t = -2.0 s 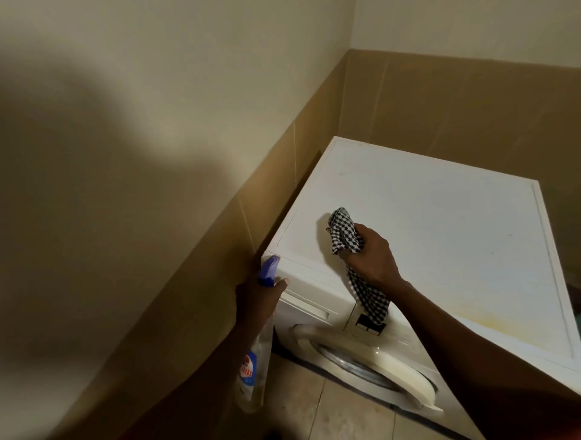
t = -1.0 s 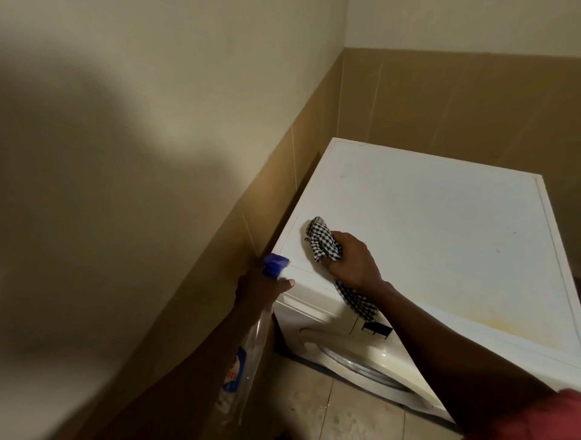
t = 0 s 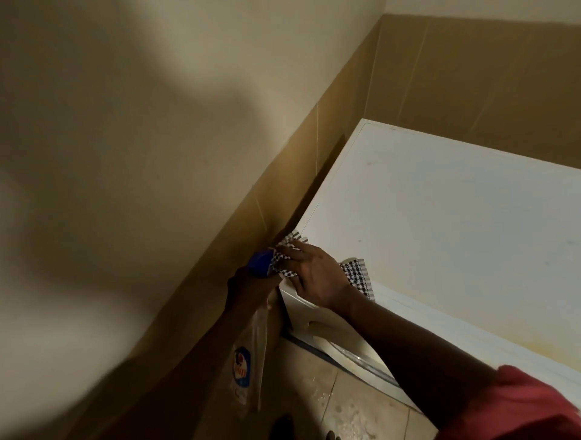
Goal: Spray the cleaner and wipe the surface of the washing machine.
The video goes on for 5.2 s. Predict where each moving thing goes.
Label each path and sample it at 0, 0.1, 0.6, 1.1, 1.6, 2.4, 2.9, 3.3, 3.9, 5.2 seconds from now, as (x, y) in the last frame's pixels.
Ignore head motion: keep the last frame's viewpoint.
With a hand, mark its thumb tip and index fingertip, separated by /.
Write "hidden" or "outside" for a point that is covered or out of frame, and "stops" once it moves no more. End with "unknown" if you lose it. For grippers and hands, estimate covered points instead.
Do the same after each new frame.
clear spray bottle with blue trigger head: (254, 336) (255, 334) (263, 343) (262, 345) (258, 338) (298, 361) (321, 382) (304, 374) (283, 365) (356, 380)
black-and-white checkered cloth: (290, 250) (290, 255) (294, 255) (298, 252) (294, 257) (420, 316) (418, 295) (340, 273) (312, 262) (527, 366)
left hand: (285, 274)/(272, 280) (282, 274)/(272, 280) (294, 286)/(282, 291) (293, 290)/(284, 291) (289, 283)/(282, 285) (346, 305)/(329, 299) (368, 328)/(351, 319) (338, 316)/(328, 315) (313, 305)/(303, 306) (416, 330)/(397, 304)
right hand: (289, 272)/(274, 264) (299, 280)/(283, 270) (300, 273)/(285, 257) (309, 271)/(295, 255) (301, 275)/(293, 261) (424, 267)/(408, 247) (418, 295)/(406, 275) (345, 296)/(332, 275) (322, 287)/(310, 266) (540, 320)/(527, 297)

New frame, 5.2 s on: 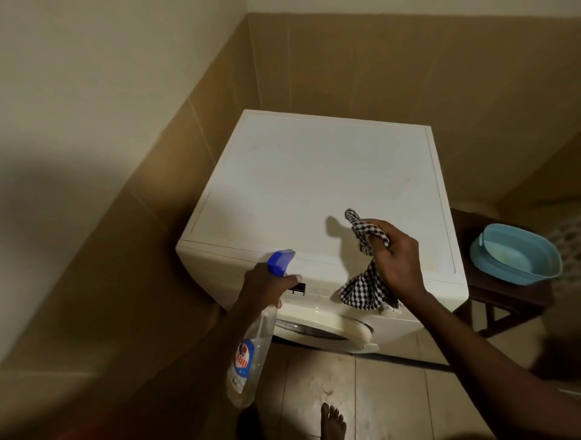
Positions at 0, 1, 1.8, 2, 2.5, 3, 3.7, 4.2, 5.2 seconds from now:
clear spray bottle with blue trigger head: (260, 331) (249, 336) (243, 338) (248, 340) (266, 345) (308, 348) (350, 350) (367, 349) (273, 339)
black-and-white checkered cloth: (370, 272) (291, 249) (282, 257) (312, 262) (363, 269) (441, 288) (465, 276) (450, 272) (348, 258)
left hand: (299, 274)/(287, 259) (284, 284)/(275, 286) (272, 286)/(264, 285) (280, 286)/(271, 289) (302, 293)/(292, 296) (352, 297)/(339, 293) (408, 305)/(387, 295) (420, 307)/(402, 300) (316, 293)/(303, 296)
right hand: (373, 236)/(361, 221) (303, 271)/(291, 249) (299, 282)/(287, 260) (333, 287)/(315, 263) (385, 291)/(367, 266) (458, 260)/(455, 235) (472, 288)/(472, 264) (457, 288)/(458, 264) (359, 274)/(355, 257)

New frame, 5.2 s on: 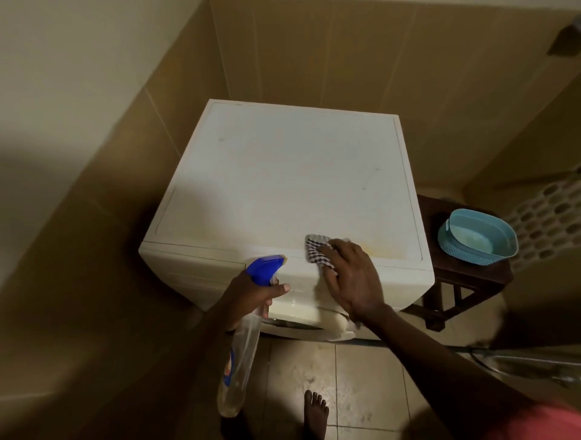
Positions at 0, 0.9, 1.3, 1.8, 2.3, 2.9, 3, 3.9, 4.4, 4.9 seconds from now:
clear spray bottle with blue trigger head: (245, 338) (192, 350) (159, 360) (128, 365) (129, 376) (177, 375) (187, 366) (176, 353) (156, 351) (150, 359)
black-and-white checkered cloth: (319, 251) (298, 250) (216, 242) (167, 237) (249, 247) (275, 255) (277, 255) (179, 275) (158, 266) (170, 287)
left hand: (287, 288)/(275, 292) (225, 292)/(216, 301) (188, 301)/(178, 312) (158, 306)/(150, 316) (153, 314)/(147, 324) (199, 314)/(188, 319) (208, 311)/(199, 318) (184, 319)/(182, 317) (158, 319)/(159, 316) (156, 327)/(158, 325)
right hand: (330, 267)/(326, 250) (309, 266)/(307, 245) (223, 261)/(223, 241) (172, 255)/(175, 236) (254, 258)/(255, 239) (278, 262)/(280, 247) (278, 261)/(280, 247) (191, 287)/(179, 269) (173, 276)/(160, 256) (193, 291)/(166, 281)

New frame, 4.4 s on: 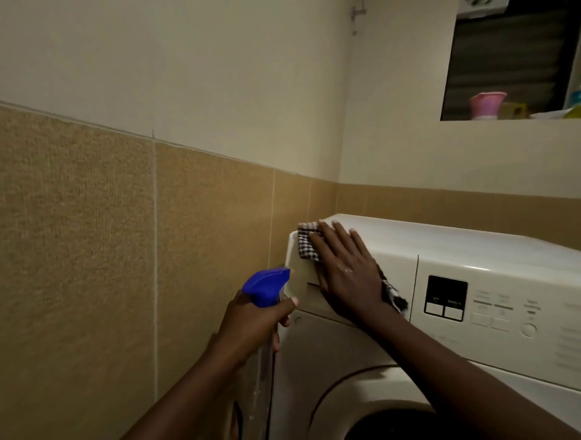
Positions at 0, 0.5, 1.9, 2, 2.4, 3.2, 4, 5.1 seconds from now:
clear spray bottle with blue trigger head: (258, 367) (243, 379) (383, 384) (407, 385) (441, 408) (385, 409) (419, 421) (527, 412)
black-and-white checkered cloth: (310, 243) (299, 293) (563, 364) outside outside (522, 346) (477, 273) outside
left hand: (293, 296)/(288, 304) (286, 307)/(281, 319) (438, 313)/(416, 313) (463, 310)/(436, 306) (514, 349)/(477, 335) (422, 342)/(405, 341) (464, 345)/(446, 342) outside/(565, 323)
right hand: (319, 262)/(316, 233) (322, 311)/(299, 281) outside outside outside (541, 376)/(529, 344) (493, 316)/(485, 268) outside

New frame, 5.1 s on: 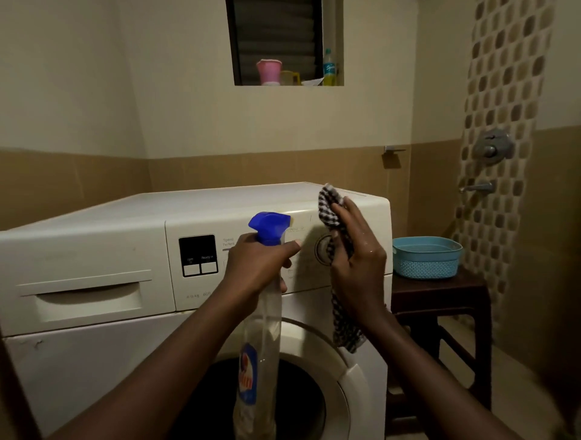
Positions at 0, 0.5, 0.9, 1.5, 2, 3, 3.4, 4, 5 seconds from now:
clear spray bottle with blue trigger head: (262, 327) (221, 353) (212, 357) (292, 347) (332, 318) (270, 328) (259, 335) (211, 354) (164, 382)
black-and-white checkered cloth: (340, 236) (267, 232) (318, 292) (394, 316) (426, 294) (355, 229) (372, 202) (364, 276) (297, 268)
left hand: (299, 238)/(284, 244) (258, 266)/(247, 270) (255, 273)/(243, 275) (340, 276)/(327, 277) (376, 240)/(356, 241) (308, 252)/(300, 248) (293, 258)/(287, 253) (248, 276)/(241, 276) (197, 293)/(195, 294)
right hand: (337, 237)/(339, 202) (287, 259)/(278, 227) (323, 317)/(325, 286) (400, 275)/(408, 251) (441, 251)/(459, 227) (353, 262)/(351, 231) (370, 217)/(374, 189) (378, 234)/(375, 215) (299, 313)/(297, 275)

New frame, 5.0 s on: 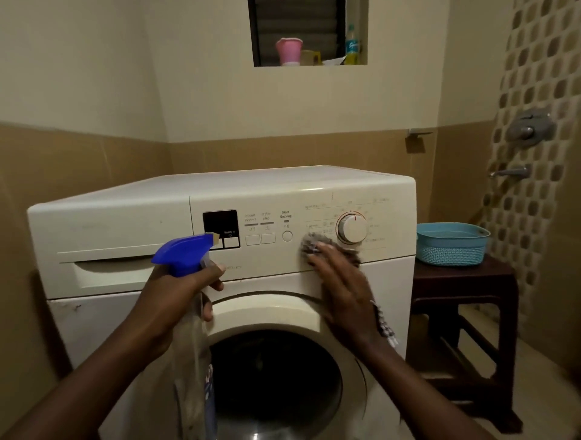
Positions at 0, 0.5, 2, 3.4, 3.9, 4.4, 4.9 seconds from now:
clear spray bottle with blue trigger head: (191, 347) (146, 361) (34, 401) outside outside outside (492, 76)
black-and-white checkered cloth: (318, 247) (384, 257) (171, 269) (173, 87) outside outside outside
left hand: (221, 266)/(218, 267) (178, 274)/(178, 276) (63, 290)/(64, 303) outside outside outside (504, 39)/(480, 76)
right hand: (319, 292)/(317, 253) (404, 219)/(411, 195) (87, 289)/(74, 282) (158, 37)/(132, 9) outside outside outside/(568, 34)

